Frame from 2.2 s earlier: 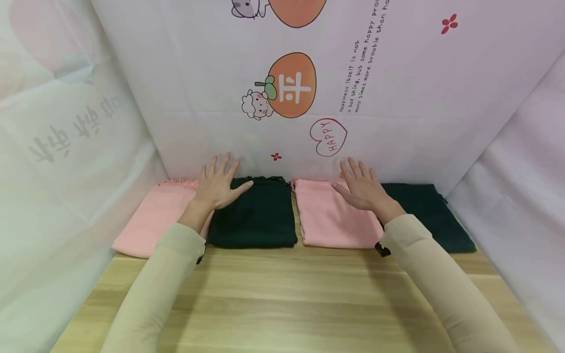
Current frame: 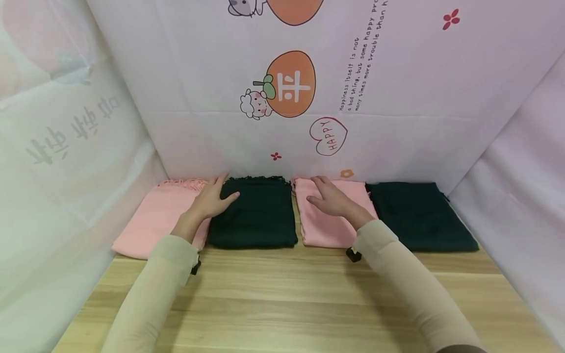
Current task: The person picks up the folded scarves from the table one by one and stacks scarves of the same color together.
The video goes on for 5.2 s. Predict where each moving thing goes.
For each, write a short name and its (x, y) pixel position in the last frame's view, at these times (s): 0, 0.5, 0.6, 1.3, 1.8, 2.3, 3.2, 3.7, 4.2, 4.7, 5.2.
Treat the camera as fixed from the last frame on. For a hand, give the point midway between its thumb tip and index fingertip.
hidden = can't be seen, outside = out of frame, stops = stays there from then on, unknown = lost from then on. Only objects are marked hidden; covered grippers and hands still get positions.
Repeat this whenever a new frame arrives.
left hand: (239, 183) (236, 184) (236, 184) (233, 189) (233, 191) (230, 194) (232, 201) (231, 204) (235, 201) (235, 195) (236, 192)
right hand: (314, 187) (307, 188) (306, 189) (299, 192) (294, 196) stops

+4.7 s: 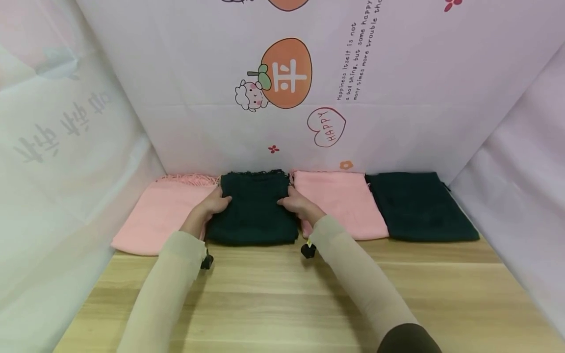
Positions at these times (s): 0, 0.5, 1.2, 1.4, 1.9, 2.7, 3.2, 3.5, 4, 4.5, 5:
dark green folded scarf: (252, 208) (254, 208) (255, 206) (255, 206) (255, 204) (256, 207) (258, 211) (259, 216) (260, 221) (263, 232) (265, 243)
left hand: (233, 190) (233, 186) (233, 183) (233, 183) (233, 182) (233, 183) (234, 185) (235, 188) (235, 192) (235, 202) (236, 213)
right hand: (289, 193) (289, 188) (290, 184) (290, 184) (290, 182) (290, 186) (290, 189) (291, 193) (294, 200) (298, 209) (300, 225)

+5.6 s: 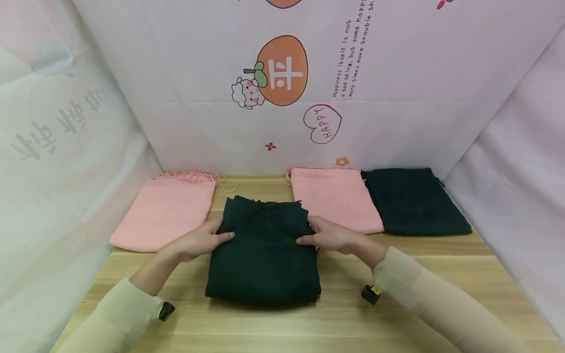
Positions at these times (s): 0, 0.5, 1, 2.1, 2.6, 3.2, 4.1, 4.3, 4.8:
dark green folded scarf: (265, 252) (268, 268) (270, 284) (269, 298) stops
left hand: (240, 222) (242, 237) (244, 252) (237, 276) (234, 275) (233, 244) (274, 211) (283, 207) (301, 202)
right hand: (300, 234) (308, 250) (312, 265) (314, 285) (318, 285) (336, 260) (368, 217) (379, 213) (404, 206)

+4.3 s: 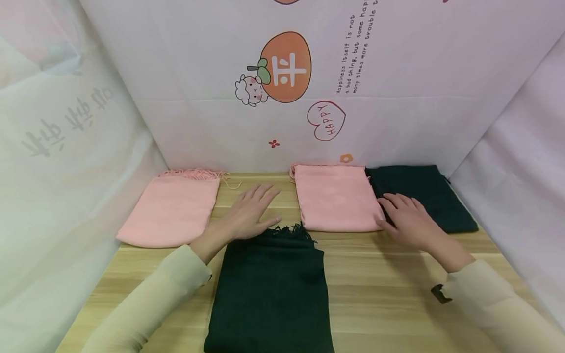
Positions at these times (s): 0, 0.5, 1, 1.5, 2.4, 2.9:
left hand: (286, 204) (305, 199) (323, 196) (338, 193) (377, 194) (393, 200)
right hand: (383, 210) (408, 204) (425, 198) (435, 194) (452, 194) (445, 199)

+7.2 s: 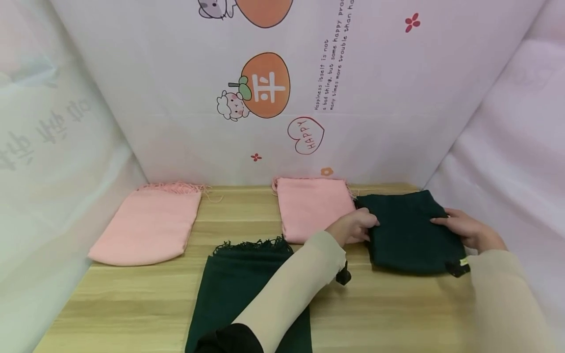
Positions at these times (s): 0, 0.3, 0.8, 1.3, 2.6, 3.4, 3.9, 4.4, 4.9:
dark green folded scarf: (411, 233) (413, 230) (407, 225) (397, 220) (371, 214) (349, 212) (337, 212) (321, 211) (306, 214)
left hand: (381, 217) (383, 212) (375, 205) (363, 197) (340, 191) (321, 193) (308, 195) (293, 192) (278, 196)

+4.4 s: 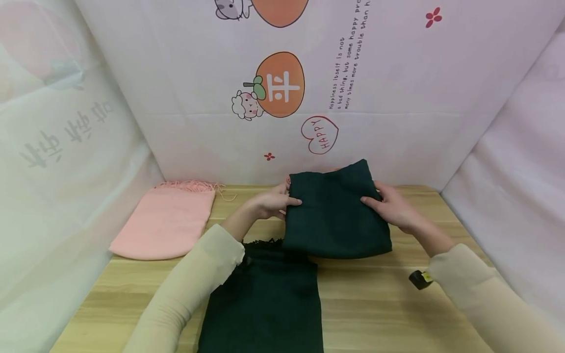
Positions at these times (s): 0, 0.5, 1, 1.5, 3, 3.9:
dark green folded scarf: (335, 212) (319, 214) (304, 220) (289, 233) (264, 276) (261, 293)
left hand: (306, 192) (291, 196) (277, 202) (261, 214) (235, 250) (228, 262)
right hand: (365, 192) (350, 193) (339, 199) (326, 213) (306, 252) (304, 271)

